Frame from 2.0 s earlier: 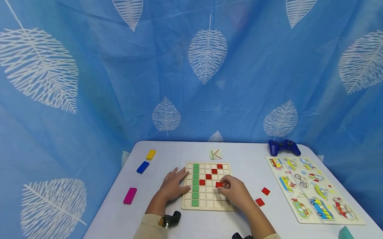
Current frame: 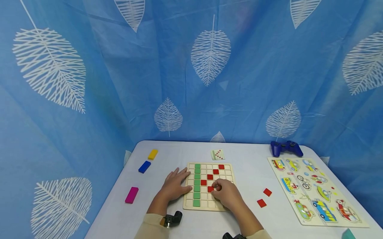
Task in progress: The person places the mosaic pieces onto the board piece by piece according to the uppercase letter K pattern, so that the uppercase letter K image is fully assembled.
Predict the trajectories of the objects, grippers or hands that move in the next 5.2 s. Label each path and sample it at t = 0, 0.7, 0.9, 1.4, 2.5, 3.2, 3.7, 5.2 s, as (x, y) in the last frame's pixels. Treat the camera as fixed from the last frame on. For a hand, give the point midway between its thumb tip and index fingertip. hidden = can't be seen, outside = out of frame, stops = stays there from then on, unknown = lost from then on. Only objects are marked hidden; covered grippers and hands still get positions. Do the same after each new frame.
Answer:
red square mosaic tile: (262, 203) (262, 203) (262, 203) (262, 203) (262, 203) (237, 192) (220, 193) (218, 197)
right hand: (213, 191) (239, 189) (252, 195) (262, 208) (261, 206) (237, 195) (220, 196) (232, 188)

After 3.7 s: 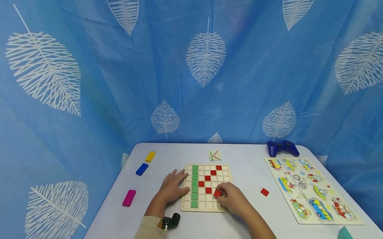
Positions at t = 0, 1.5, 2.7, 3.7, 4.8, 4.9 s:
red square mosaic tile: (264, 192) (264, 192) (265, 192) (263, 192) (229, 203) (226, 205)
right hand: (218, 197) (229, 188) (265, 191) (262, 193) (227, 206) (226, 209)

